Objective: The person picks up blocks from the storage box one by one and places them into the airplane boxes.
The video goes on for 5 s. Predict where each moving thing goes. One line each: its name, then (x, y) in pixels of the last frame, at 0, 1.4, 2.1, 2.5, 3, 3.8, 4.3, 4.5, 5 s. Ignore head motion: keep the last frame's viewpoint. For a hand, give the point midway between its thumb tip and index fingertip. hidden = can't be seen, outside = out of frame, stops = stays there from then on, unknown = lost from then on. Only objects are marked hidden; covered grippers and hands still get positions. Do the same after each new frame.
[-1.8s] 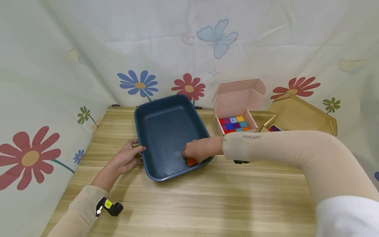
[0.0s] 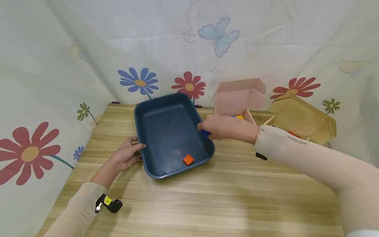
blue block: (204, 134) (265, 116) (282, 122) (282, 125) hidden hidden hidden hidden hidden
right hand: (199, 135) (257, 117) (274, 125) (276, 128) (276, 126) (275, 126) (273, 125) (259, 121) (217, 127)

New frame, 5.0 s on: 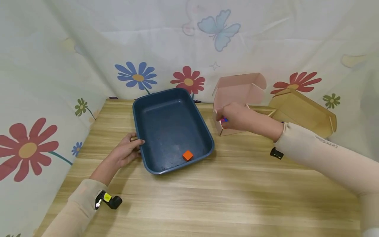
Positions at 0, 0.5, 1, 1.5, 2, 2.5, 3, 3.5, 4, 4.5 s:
orange block: (188, 155) (188, 155) (185, 155) hidden hidden hidden (199, 135) (239, 122) (275, 117) hidden
right hand: (216, 123) (182, 146) (180, 156) (179, 158) (180, 158) (181, 155) (196, 137) (233, 125) (267, 120) (269, 120)

